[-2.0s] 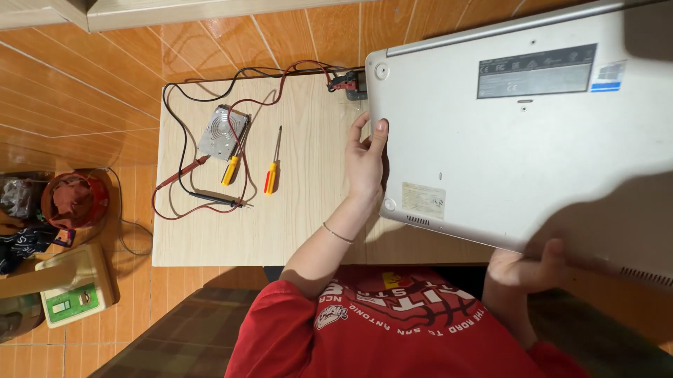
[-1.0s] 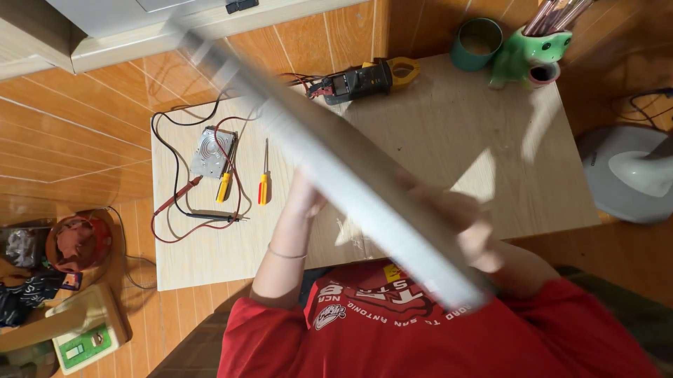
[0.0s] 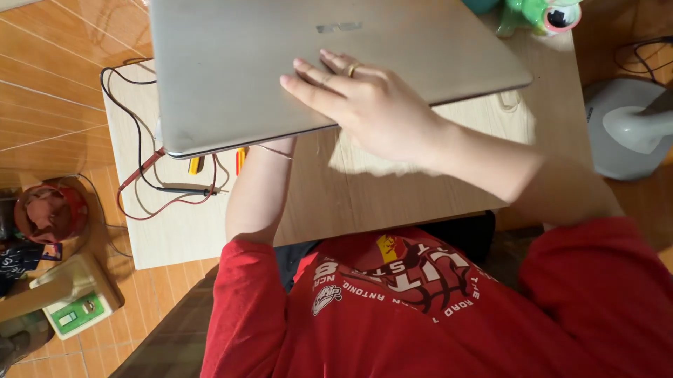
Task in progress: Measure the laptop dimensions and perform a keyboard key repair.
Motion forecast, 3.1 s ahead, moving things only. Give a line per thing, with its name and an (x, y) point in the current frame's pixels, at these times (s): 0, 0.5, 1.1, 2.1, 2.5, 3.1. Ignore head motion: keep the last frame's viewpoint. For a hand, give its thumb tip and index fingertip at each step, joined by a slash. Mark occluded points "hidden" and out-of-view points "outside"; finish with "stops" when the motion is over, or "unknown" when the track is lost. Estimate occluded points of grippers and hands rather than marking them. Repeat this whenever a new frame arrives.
silver ASUS laptop: (326, 42) (349, 91) (362, 107) (375, 103) stops
small clear plastic case: (509, 99) (509, 99) (509, 99) hidden hidden (525, 106)
left hand: (256, 193)/(289, 184) (241, 145)/(286, 137) (237, 155)/(259, 145) (269, 141)/(267, 133) (283, 142)/(262, 127) (282, 147)/(256, 122)
right hand: (336, 103)/(287, 79) (332, 168)/(306, 145) (352, 179)/(330, 164) (476, 77)/(479, 65) (486, 88)/(505, 60) (508, 121)/(527, 115)

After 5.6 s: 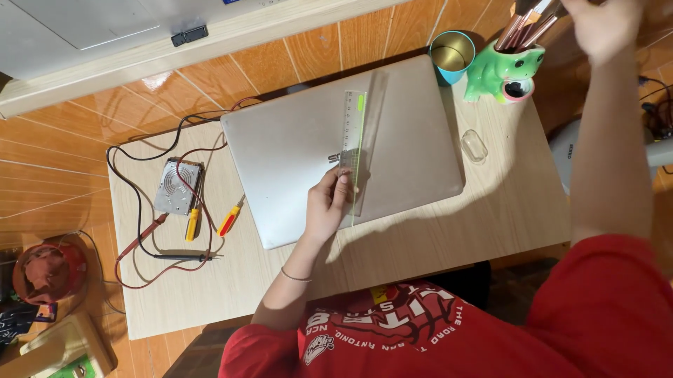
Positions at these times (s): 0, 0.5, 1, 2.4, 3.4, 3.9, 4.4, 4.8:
clear ruler with green stripe: (351, 152) (354, 151) (346, 152) (332, 178) (267, 159) (259, 158) (255, 163) (256, 163)
thin brown makeup brush: hidden hidden hidden hidden (167, 189) (177, 159) (213, 169) (226, 165)
left hand: (345, 177)/(352, 172) (346, 176)/(352, 170) (343, 182)/(332, 157) (331, 227)/(324, 210) (131, 185)/(191, 169) (186, 136)/(195, 142) (216, 142)/(211, 148) (231, 147)/(220, 150)

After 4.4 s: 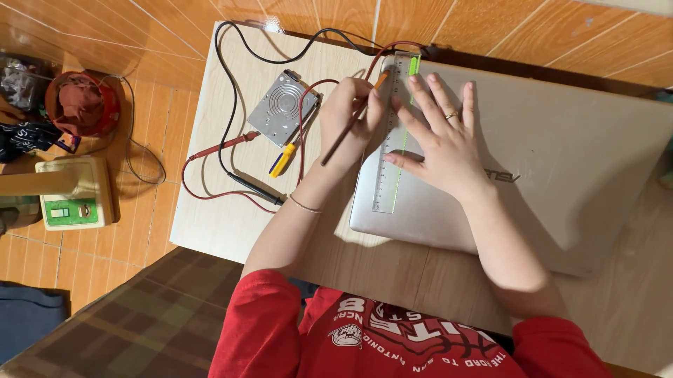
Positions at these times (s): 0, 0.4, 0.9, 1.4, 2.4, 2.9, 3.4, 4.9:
clear ruler with green stripe: (395, 134) (392, 133) (392, 135) (392, 131) (389, 132) (389, 133) (391, 133) (417, 159)
thin brown makeup brush: (354, 119) (373, 124) (377, 119) (316, 114) (351, 66) (355, 70) (351, 124) (365, 263)
left hand: (377, 91)/(367, 94) (389, 105)/(380, 104) (389, 101)/(380, 96) (364, 86)/(356, 91) (378, 53)/(363, 60) (382, 51)/(367, 57) (376, 105)/(364, 106) (375, 258)/(385, 238)
right hand: (383, 159)/(394, 104) (382, 161)/(399, 112) (382, 159)/(399, 114) (385, 156)/(393, 105) (383, 151)/(390, 104) (383, 152)/(392, 106) (386, 154)/(391, 104) (403, 181)/(437, 130)

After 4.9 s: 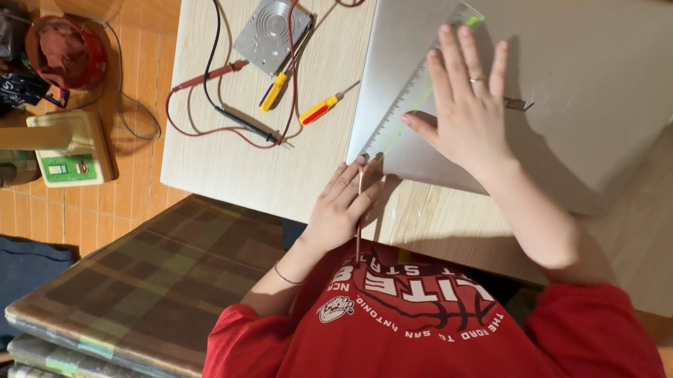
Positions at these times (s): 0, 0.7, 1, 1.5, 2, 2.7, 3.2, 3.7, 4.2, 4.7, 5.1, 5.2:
clear ruler with green stripe: (414, 92) (391, 98) (390, 98) (395, 87) (427, 173) (421, 183) stops
thin brown makeup brush: (360, 208) (313, 178) (326, 195) (330, 209) (345, 217) (340, 223) (302, 177) (293, 129) (310, 144) (339, 151) (436, 165) (457, 166)
left hand: (370, 202)/(380, 181) (345, 152)/(342, 159) (356, 157)/(342, 165) (352, 194)/(349, 188) (352, 194)/(357, 186) (345, 199)/(351, 192) (321, 182)/(326, 153) (338, 141)/(331, 145) (345, 146)/(330, 144) (367, 152)/(350, 148) (451, 171)/(429, 163) (471, 176)/(451, 165)
right hand: (399, 119)/(437, 58) (378, 143)/(390, 62) (376, 144)/(386, 63) (375, 145)/(394, 61) (430, 194)/(455, 160) (443, 196)/(441, 187) (440, 193)/(440, 187) (442, 194)/(439, 185) (441, 195)/(438, 185) stops

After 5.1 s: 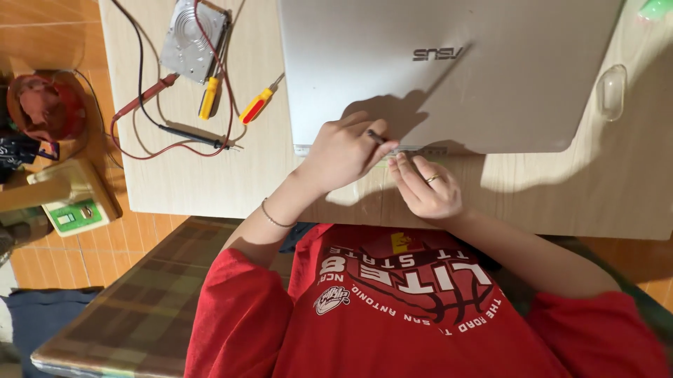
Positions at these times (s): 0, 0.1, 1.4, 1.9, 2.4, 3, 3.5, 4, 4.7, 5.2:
clear ruler with green stripe: (371, 159) (372, 157) (498, 155) (513, 155) (512, 155) (507, 156) (506, 157) (509, 155) (522, 152) (569, 105)
thin brown makeup brush: (380, 139) (401, 135) (408, 189) (415, 195) (416, 191) (395, 154) (405, 146) (454, 143) (560, 140) (477, 187)
left hand: (395, 141)/(373, 139) (416, 141)/(395, 135) (410, 191)/(424, 185) (422, 188)/(431, 180) (416, 187)/(430, 178) (430, 140)/(421, 142) (439, 145)/(430, 140) (471, 142)/(462, 135) (586, 146)/(584, 136) (474, 188)/(504, 178)
right hand: (401, 171)/(394, 160) (400, 171)/(395, 161) (530, 167)/(523, 158) (544, 169)/(535, 160) (531, 167)/(524, 160) (532, 171)/(518, 157) (533, 172)/(520, 159) (534, 174)/(523, 158) (527, 178)/(521, 162) (564, 139)/(547, 126)

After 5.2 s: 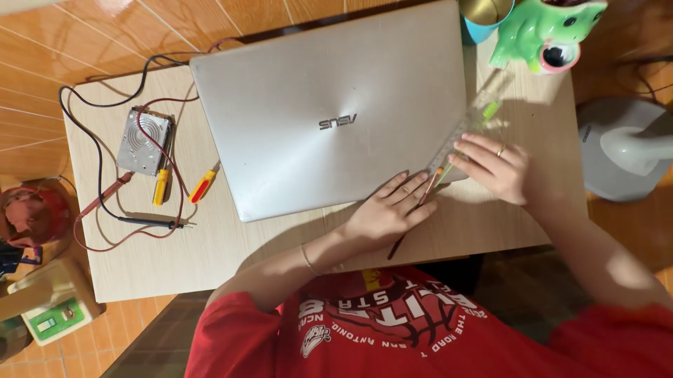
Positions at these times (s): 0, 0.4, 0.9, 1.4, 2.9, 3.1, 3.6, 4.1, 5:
clear ruler with green stripe: (463, 134) (444, 116) (448, 98) (446, 86) (438, 81) (437, 83) (439, 83) (441, 81) (443, 77)
thin brown makeup brush: (414, 214) (440, 194) (439, 195) (443, 183) (384, 7) (398, 20) (409, 62) (426, 141) (415, 212)
left hand: (412, 216)/(434, 202) (445, 200)/(450, 164) (441, 194)/(459, 169) (449, 194)/(459, 154) outside (417, 8)/(402, 11) (424, 53)/(410, 45) (437, 119)/(428, 110) (437, 217)/(428, 211)
right hand: (470, 161)/(453, 154) (455, 100)/(467, 85) (452, 66)/(459, 55) (439, 73)/(449, 46) (433, 59)/(445, 33) (434, 60)/(446, 34) (436, 61)/(446, 34) stops

